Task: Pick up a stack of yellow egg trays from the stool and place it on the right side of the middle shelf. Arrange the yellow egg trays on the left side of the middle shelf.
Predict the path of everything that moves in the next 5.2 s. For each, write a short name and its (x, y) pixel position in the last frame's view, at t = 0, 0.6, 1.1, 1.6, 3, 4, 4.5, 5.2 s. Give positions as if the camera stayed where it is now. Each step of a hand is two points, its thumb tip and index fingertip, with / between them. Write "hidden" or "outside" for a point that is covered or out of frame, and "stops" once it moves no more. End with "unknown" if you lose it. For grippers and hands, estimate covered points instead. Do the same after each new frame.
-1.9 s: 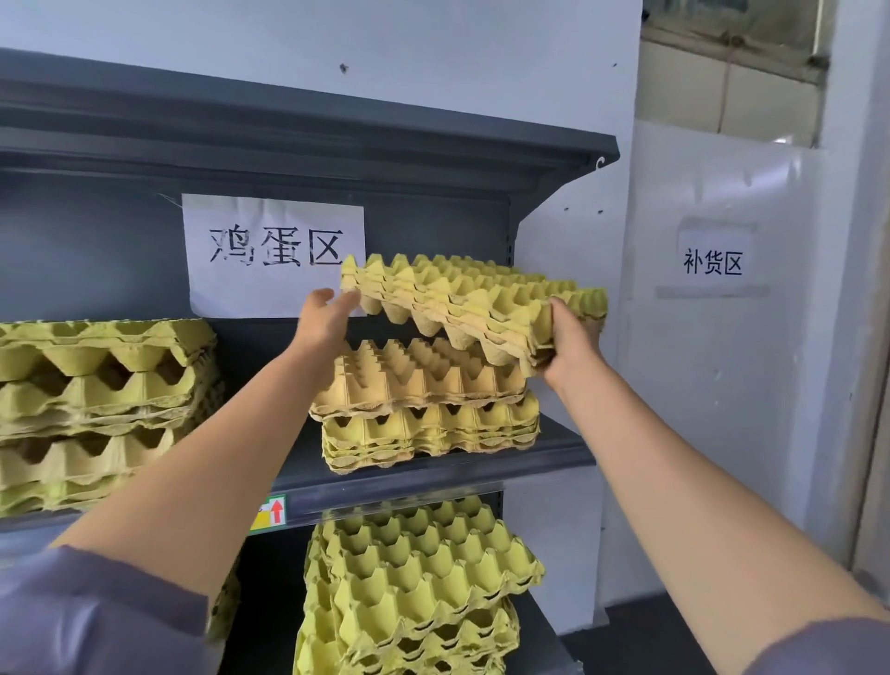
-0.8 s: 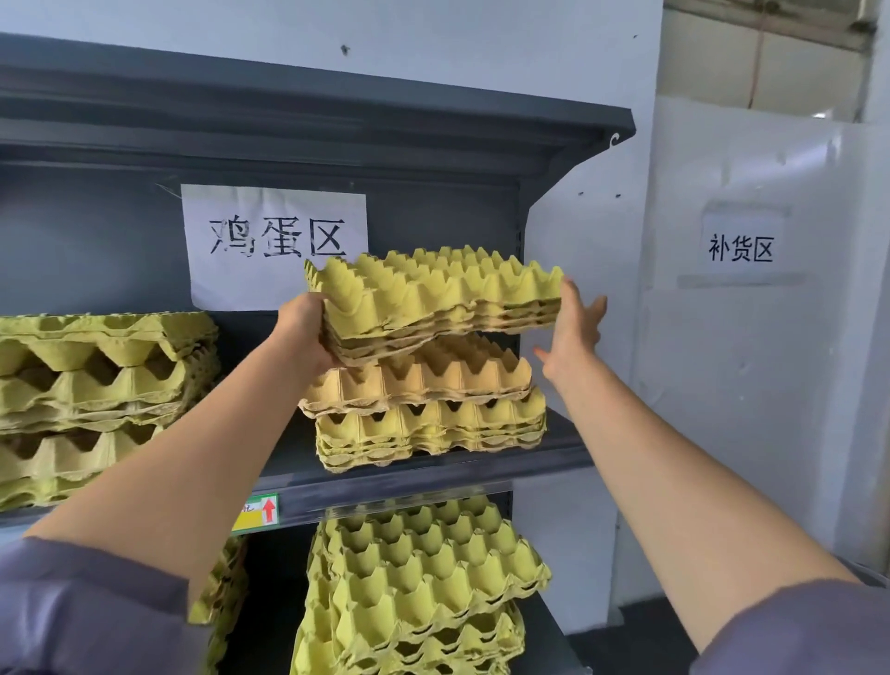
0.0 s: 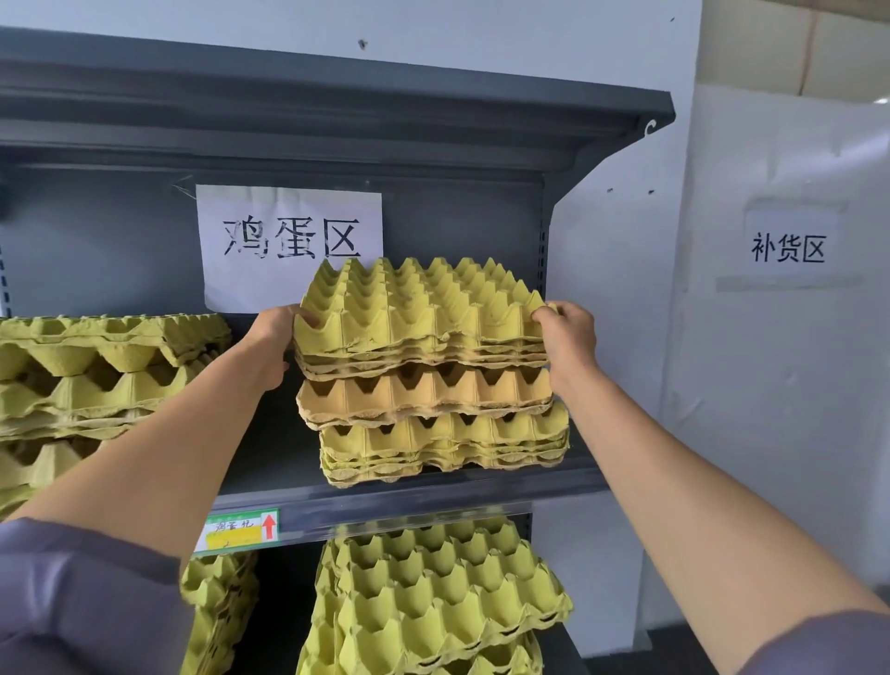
stack of yellow egg trays: (421, 315) (423, 348) (424, 357) (427, 349) (434, 386) (451, 384) (443, 382) (479, 380)
left hand: (314, 328)/(316, 322) (317, 338)/(327, 341) (319, 354)/(331, 358) (316, 334)/(331, 342) (320, 350)/(350, 359) (411, 387)/(387, 342) (384, 383)/(368, 339) (103, 426)/(98, 400)
right hand: (534, 315)/(532, 309) (536, 331)/(545, 345) (535, 340)/(538, 335) (533, 334)/(532, 342) (546, 352)/(550, 348) (497, 391)/(521, 360) (488, 379)/(506, 350) (248, 407)/(252, 367)

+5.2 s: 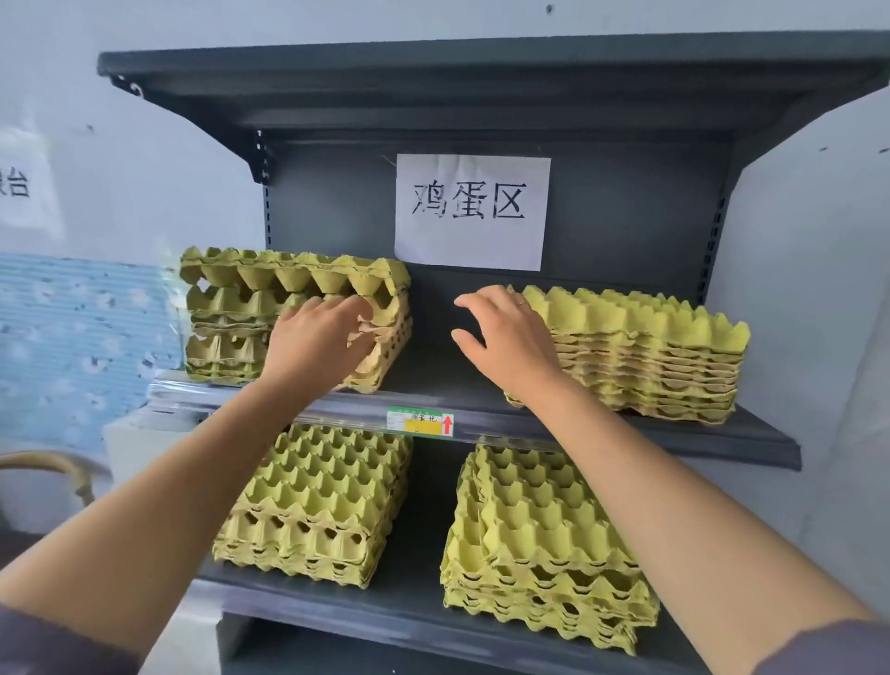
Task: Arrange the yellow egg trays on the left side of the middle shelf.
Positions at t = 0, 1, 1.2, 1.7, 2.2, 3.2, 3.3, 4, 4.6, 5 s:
stack of yellow egg trays: (295, 281) (313, 273) (308, 251) (298, 273) (295, 272) (310, 227) (320, 233) (330, 280) (334, 282) (328, 259)
left hand: (374, 325)/(368, 308) (242, 274)/(245, 250) (241, 260)/(242, 241) (233, 282)/(244, 266) (237, 277)/(233, 265) (247, 250)/(230, 217) (265, 248)/(251, 224) (291, 269)/(289, 251) (324, 284)/(342, 255) (240, 260)/(250, 236)
right hand: (458, 328)/(460, 299) (326, 286)/(337, 268) (325, 270)/(334, 255) (311, 287)/(321, 284) (312, 281)/(320, 284) (321, 254)/(328, 254) (322, 254)/(328, 252) (357, 204)/(361, 232) (428, 298)/(420, 254) (378, 269)/(359, 236)

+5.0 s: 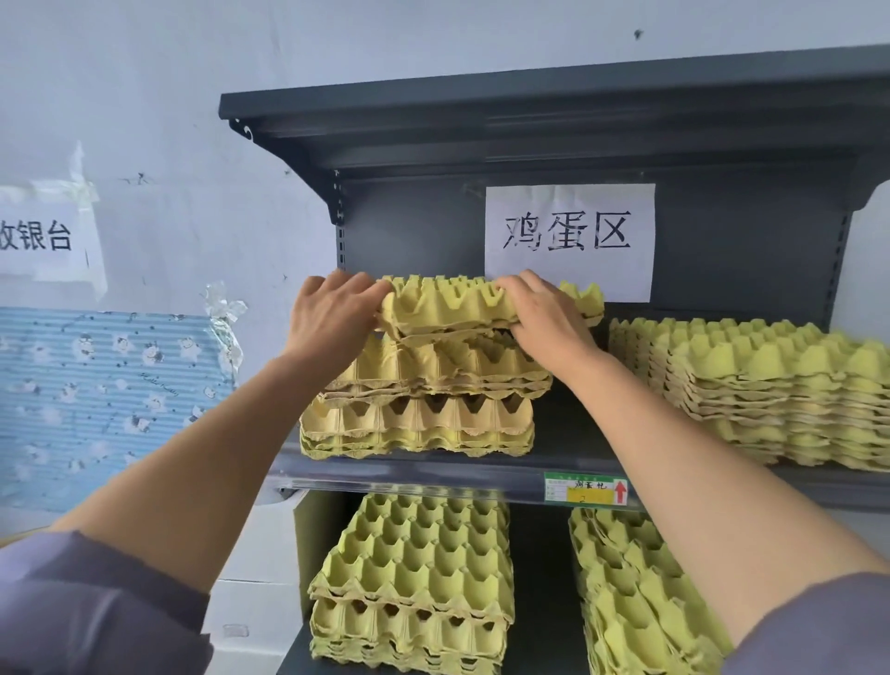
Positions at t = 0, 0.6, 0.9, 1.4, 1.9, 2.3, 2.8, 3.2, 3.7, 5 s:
stack of yellow egg trays: (452, 306) (456, 322) (456, 325) (428, 316) (429, 323) (437, 349) (436, 353) (418, 356) (420, 372) (414, 379)
left hand: (375, 315)/(384, 288) (433, 310)/(431, 294) (437, 346)/(434, 307) (376, 340)/(387, 297) (379, 346)/(388, 306) (404, 372)/(403, 321) (396, 396)/(420, 328) (373, 394)/(395, 330) (376, 409)/(397, 348) (365, 428)/(387, 355)
right hand: (524, 316)/(499, 280) (477, 343)/(476, 291) (511, 345)/(504, 296) (454, 334)/(456, 289) (458, 337)/(452, 297) (462, 364)/(464, 324) (476, 400)/(468, 318) (447, 394)/(445, 322) (452, 415)/(446, 343) (445, 391)/(454, 355)

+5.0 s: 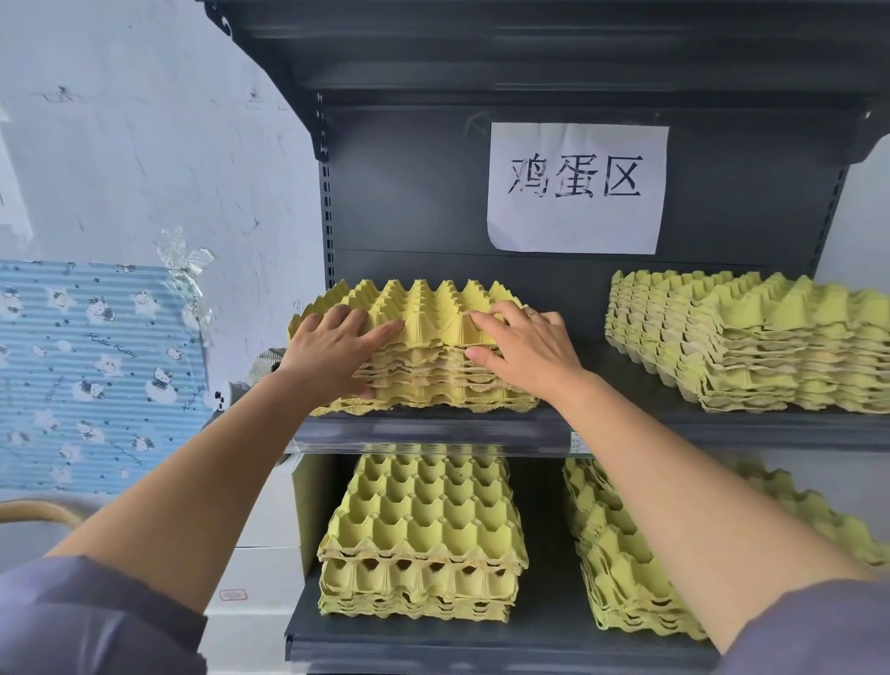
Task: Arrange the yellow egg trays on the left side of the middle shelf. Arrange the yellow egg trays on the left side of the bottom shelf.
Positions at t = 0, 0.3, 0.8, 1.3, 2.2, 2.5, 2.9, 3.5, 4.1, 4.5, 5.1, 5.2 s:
stack of yellow egg trays: (428, 511) (428, 511) (428, 511) (428, 511) (420, 503) (423, 498) (421, 478) (418, 495) (418, 497) (454, 497) (422, 489) (411, 506)
left hand: (380, 387)/(401, 307) (378, 389)/(399, 309) (399, 355)/(396, 332) (411, 521)/(412, 504) (376, 560)/(389, 529) (357, 561)/(374, 553) (347, 544)/(369, 532) (360, 539)/(373, 532) (359, 540)/(365, 531) (396, 557)/(361, 516) (372, 539)/(376, 534) (352, 536)/(361, 524)
right hand: (468, 345)/(471, 306) (465, 346)/(470, 309) (488, 355)/(487, 333) (500, 518)/(491, 495) (471, 565)/(459, 531) (473, 563)/(465, 549) (464, 518)/(467, 484) (459, 557)/(450, 542) (454, 562)/(454, 559) (463, 573)/(466, 567) (377, 564)/(380, 541) (367, 556)/(371, 533)

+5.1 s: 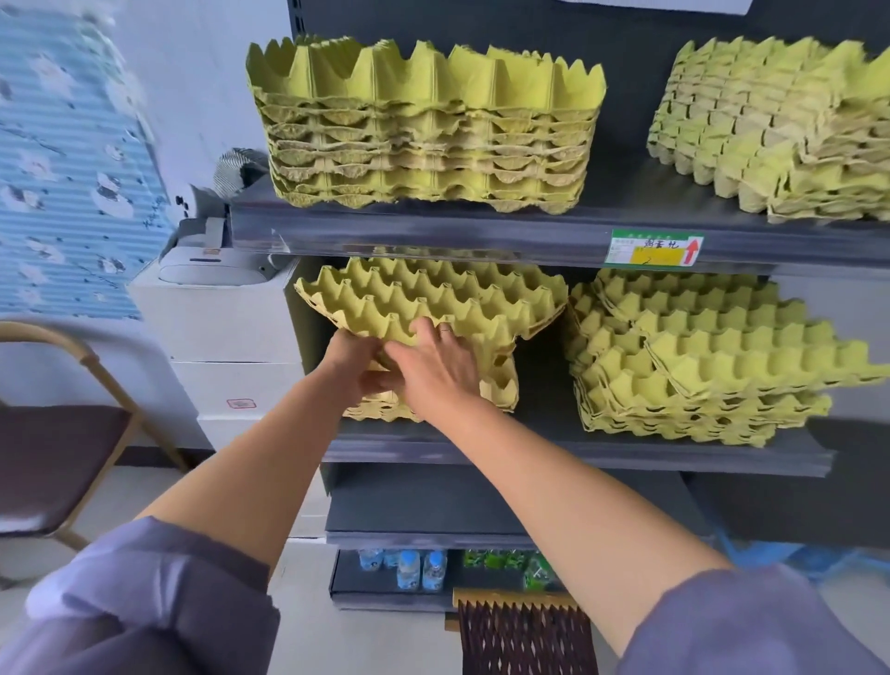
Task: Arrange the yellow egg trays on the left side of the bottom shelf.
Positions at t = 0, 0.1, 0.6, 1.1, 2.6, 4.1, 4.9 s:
stack of yellow egg trays: (431, 303) (418, 321) (419, 336) stops
left hand: (379, 351)/(383, 346) (357, 349)/(365, 338) (356, 351)/(336, 341) (450, 386)/(449, 348) (418, 404)/(433, 368) (380, 387)/(400, 348) (389, 367)/(371, 332)
right hand: (387, 372)/(387, 352) (376, 364)/(377, 344) (412, 371)/(408, 343) (478, 373)/(478, 339) (489, 394)/(474, 358) (454, 394)/(447, 369) (468, 362)/(485, 335)

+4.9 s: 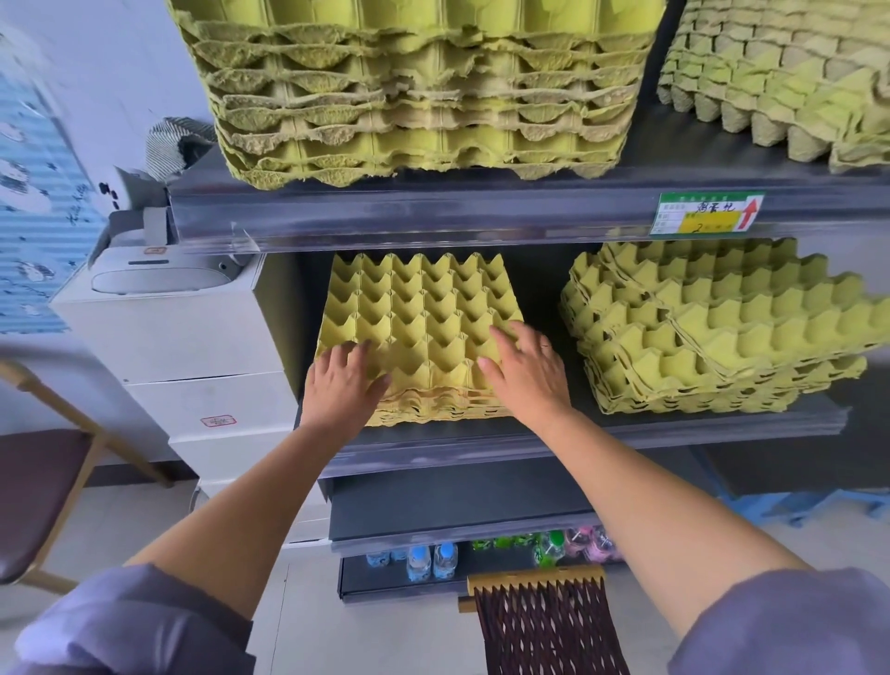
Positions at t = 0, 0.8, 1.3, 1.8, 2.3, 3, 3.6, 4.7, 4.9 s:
stack of yellow egg trays: (420, 327) (422, 328) (416, 301) (408, 329) (406, 328) (413, 330) (407, 332) (437, 343) (434, 350)
left hand: (390, 370)/(364, 331) (377, 417)/(411, 353) (366, 389)/(385, 353) (372, 402)/(390, 360) (374, 405)/(392, 360) (358, 436)/(379, 397) (357, 427)/(377, 386) (370, 408)/(395, 366) (389, 400)/(410, 352)
right hand: (479, 356)/(494, 323) (481, 408)/(450, 347) (490, 391)/(454, 346) (464, 394)/(435, 356) (468, 413)/(437, 372) (482, 417)/(452, 379) (477, 432)/(438, 383) (447, 436)/(423, 381) (444, 401)/(444, 359)

